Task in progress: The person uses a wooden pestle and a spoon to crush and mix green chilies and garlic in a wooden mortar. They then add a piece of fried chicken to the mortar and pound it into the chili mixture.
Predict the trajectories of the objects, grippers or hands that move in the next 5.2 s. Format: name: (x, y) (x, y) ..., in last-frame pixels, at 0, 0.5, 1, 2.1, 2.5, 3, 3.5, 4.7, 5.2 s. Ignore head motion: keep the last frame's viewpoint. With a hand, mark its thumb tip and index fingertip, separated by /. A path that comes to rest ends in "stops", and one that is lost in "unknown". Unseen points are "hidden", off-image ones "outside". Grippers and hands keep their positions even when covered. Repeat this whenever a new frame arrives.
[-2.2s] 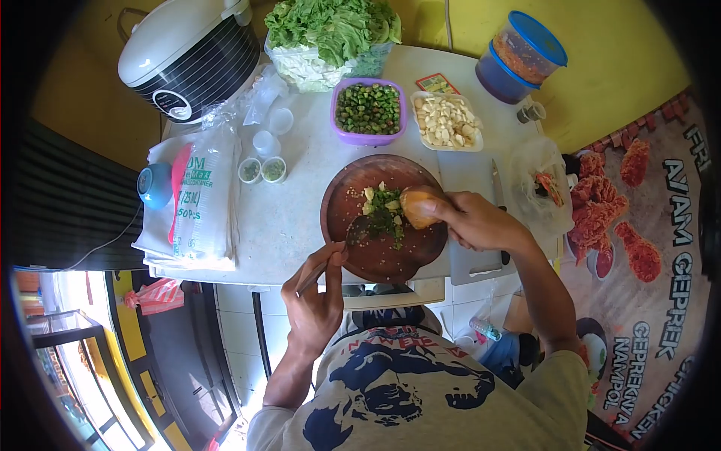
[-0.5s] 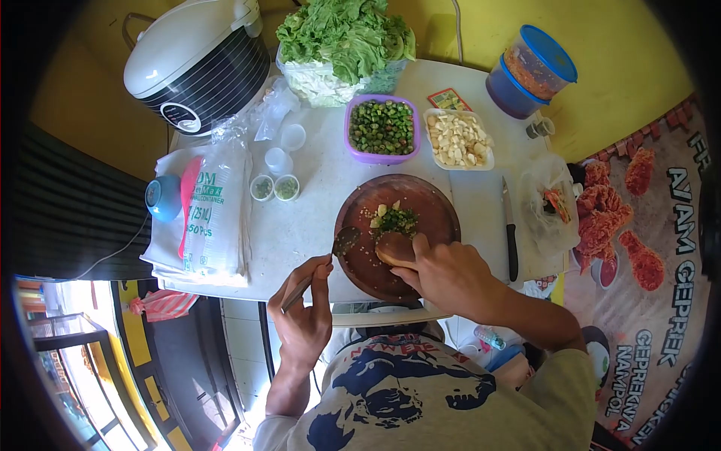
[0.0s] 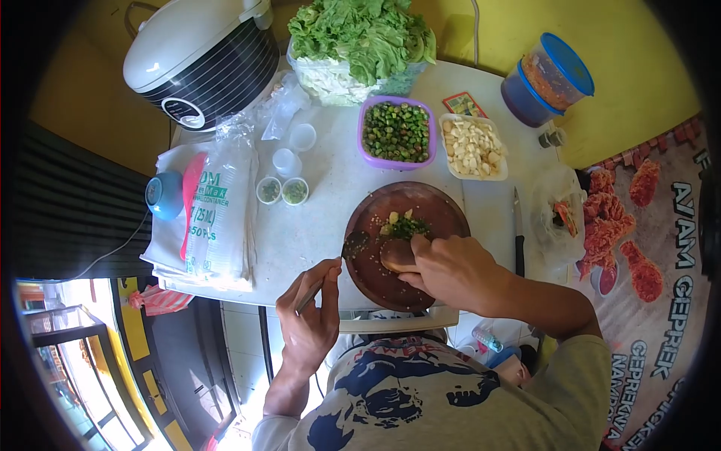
wooden pestle: (403, 256) (435, 222) (446, 267) (406, 259) (456, 256) (400, 288) (443, 271) (424, 261) (410, 268)
metal spoon: (335, 266) (352, 254) (345, 276) (348, 270) (344, 284) (344, 274) (341, 272) (339, 267) (342, 263)
left hand: (334, 271)/(332, 261) (353, 253)/(356, 244) (343, 281)/(346, 269) (345, 276)/(347, 265) (343, 287)/(346, 278) (339, 279)/(340, 269) (336, 274)/(339, 266) (340, 271)/(340, 262) (341, 269)/(342, 261)
right hand: (403, 278)/(431, 258) (435, 216)/(454, 243) (447, 273)/(458, 270) (406, 275)/(430, 253) (456, 256)/(465, 279) (396, 313)/(425, 295) (439, 289)/(465, 274) (420, 280)/(448, 258) (405, 290)/(434, 273)

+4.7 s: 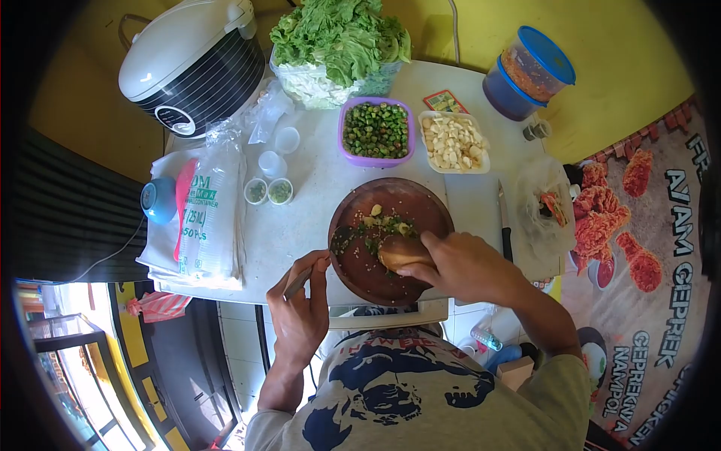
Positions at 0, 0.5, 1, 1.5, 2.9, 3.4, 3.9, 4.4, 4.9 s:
wooden pestle: (406, 254) (392, 261) (427, 227) (418, 257) (432, 249) (403, 265) (401, 261) (434, 239) (400, 264)
metal spoon: (321, 260) (324, 256) (331, 248) (331, 273) (352, 280) (331, 272) (333, 270) (337, 263) (330, 272)
left hand: (321, 264)/(322, 255) (323, 263)/(324, 254) (332, 248)/(333, 238) (329, 279)/(330, 266) (352, 282)/(352, 270) (329, 278)/(328, 267) (333, 276)/(333, 264) (334, 268)/(336, 258) (326, 279)/(328, 267)
right hand: (402, 272)/(431, 250) (388, 283)/(417, 265) (426, 219)/(452, 246) (415, 280)/(442, 259) (436, 245)/(445, 270) (402, 289)/(430, 271) (397, 283)/(424, 264) (439, 230)/(450, 261) (398, 287)/(430, 270)

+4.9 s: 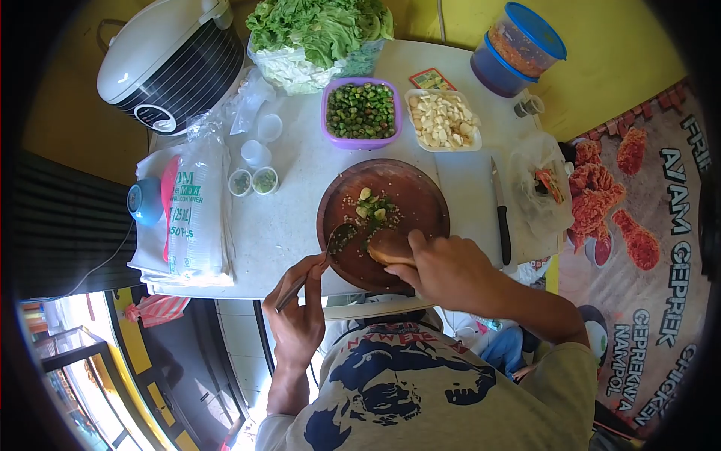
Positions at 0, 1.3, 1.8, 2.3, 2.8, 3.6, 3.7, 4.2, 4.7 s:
wooden pestle: (393, 248) (416, 252) (398, 229) (403, 240) (389, 241) (392, 242) (375, 240) (380, 240) (414, 194)
metal spoon: (320, 262) (329, 276) (314, 259) (322, 263) (316, 263) (317, 256) (308, 257) (307, 254) (331, 248)
left hand: (316, 269)/(317, 256) (326, 277)/(327, 267) (309, 261)/(312, 252) (321, 270)/(321, 259) (318, 270)/(318, 258) (323, 259)/(317, 250) (314, 260)/(307, 251) (309, 259)/(305, 245) (336, 250)/(333, 239)
right hand: (392, 272)/(424, 253) (420, 249)/(429, 275) (396, 252)/(427, 232) (400, 252)/(423, 241) (391, 264)/(417, 245) (391, 257)/(423, 245) (374, 264)/(407, 249) (377, 262)/(404, 245) (417, 186)/(440, 215)

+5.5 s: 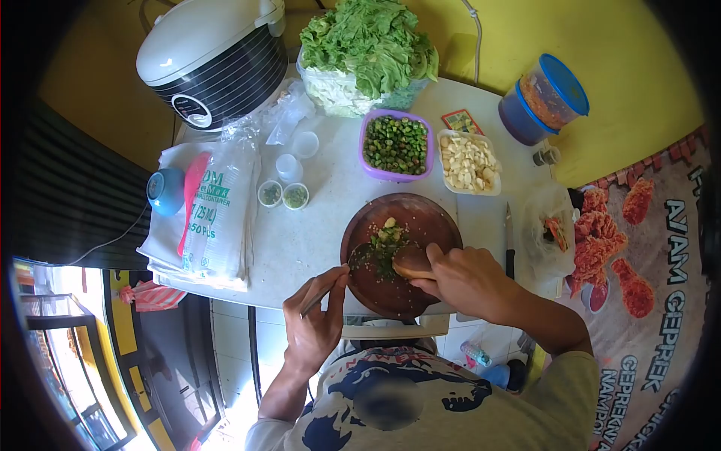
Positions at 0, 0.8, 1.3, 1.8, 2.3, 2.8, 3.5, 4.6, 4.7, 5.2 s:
wooden pestle: (415, 264) (431, 266) (419, 278) (411, 267) (421, 261) (412, 266) (405, 262) (426, 255) (444, 249) (408, 261)
metal spoon: (340, 276) (359, 282) (362, 293) (343, 262) (360, 286) (352, 274) (367, 269) (351, 273) (366, 280) (345, 278)
left hand: (342, 278)/(341, 267) (363, 287)/(362, 276) (367, 294)/(364, 285) (346, 261)/(345, 252) (362, 294)/(363, 283) (352, 280)/(351, 269) (368, 278)/(368, 266) (352, 278)/(352, 266) (369, 285)/(369, 273) (344, 285)/(344, 273)
right hand: (410, 280)/(436, 260) (435, 264)/(444, 279) (428, 280)/(438, 297) (405, 292)/(433, 273) (421, 270)/(438, 267) (411, 289)/(438, 274) (406, 286)/(433, 269) (426, 284)/(449, 258) (439, 268)/(461, 254) (410, 274)/(435, 265)

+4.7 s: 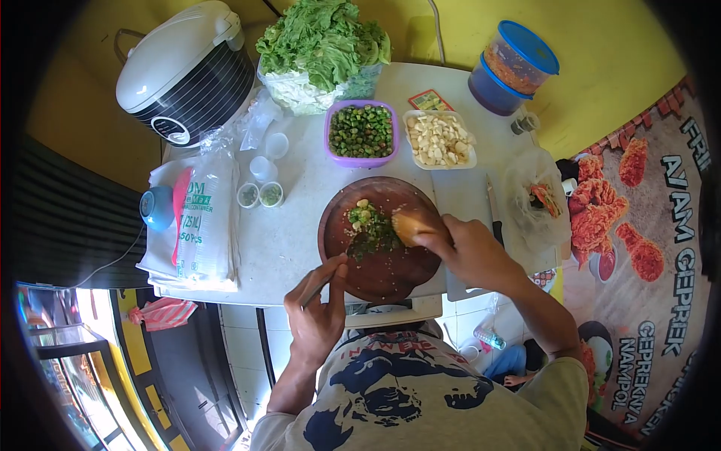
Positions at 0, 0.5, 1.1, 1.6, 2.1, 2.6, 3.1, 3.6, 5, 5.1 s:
wooden pestle: (419, 227) (384, 242) (378, 245) (411, 251) (359, 255) (371, 245) (412, 228) (397, 228) (398, 220) (397, 221)
metal spoon: (339, 264) (320, 264) (319, 261) (320, 264) (310, 258) (314, 251) (329, 258) (337, 245) (332, 246) (329, 248)
left hand: (341, 268)/(341, 257) (319, 271)/(318, 260) (322, 268)/(322, 257) (324, 270)/(321, 259) (313, 263)/(312, 251) (318, 254)/(316, 243) (332, 262)/(331, 249) (340, 252)/(340, 241) (334, 255)/(334, 242) (331, 255)/(329, 243)
right hand: (415, 245)/(439, 230) (385, 255)/(414, 244) (377, 268)/(406, 249) (413, 250)/(439, 256) (364, 278)/(390, 257) (373, 254)/(400, 234) (408, 227)/(427, 233) (399, 247)/(422, 225) (407, 241)/(424, 213) (404, 243)/(419, 212)

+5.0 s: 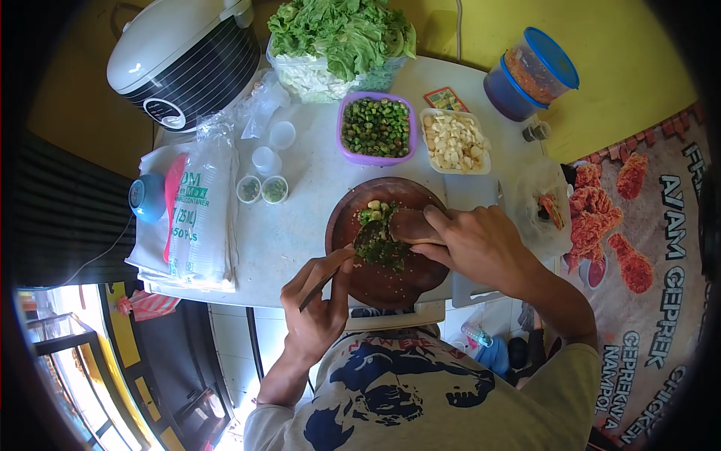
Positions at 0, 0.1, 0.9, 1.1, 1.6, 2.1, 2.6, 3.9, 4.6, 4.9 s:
wooden pestle: (413, 227) (412, 228) (432, 221) (415, 240) (401, 237) (434, 219) (402, 235) (431, 223) (394, 233) (407, 217)
metal spoon: (347, 255) (343, 256) (350, 252) (350, 264) (346, 254) (346, 248) (336, 252) (352, 255) (328, 243) (327, 243)
left hand: (348, 263)/(349, 250) (344, 264)/(344, 251) (353, 259)/(353, 247) (350, 266)/(352, 253) (347, 265)/(346, 253) (347, 252)/(348, 240) (335, 260)/(336, 248) (352, 260)/(355, 247) (330, 253)/(331, 240) (328, 248)/(328, 236)
right hand: (422, 249)/(440, 221) (418, 251)/(435, 219) (436, 228)/(454, 225) (419, 258)/(443, 237) (404, 261)/(429, 238) (438, 213)/(442, 228) (405, 260)/(431, 238) (432, 229)/(444, 223) (400, 259)/(422, 234) (404, 232)/(419, 215)

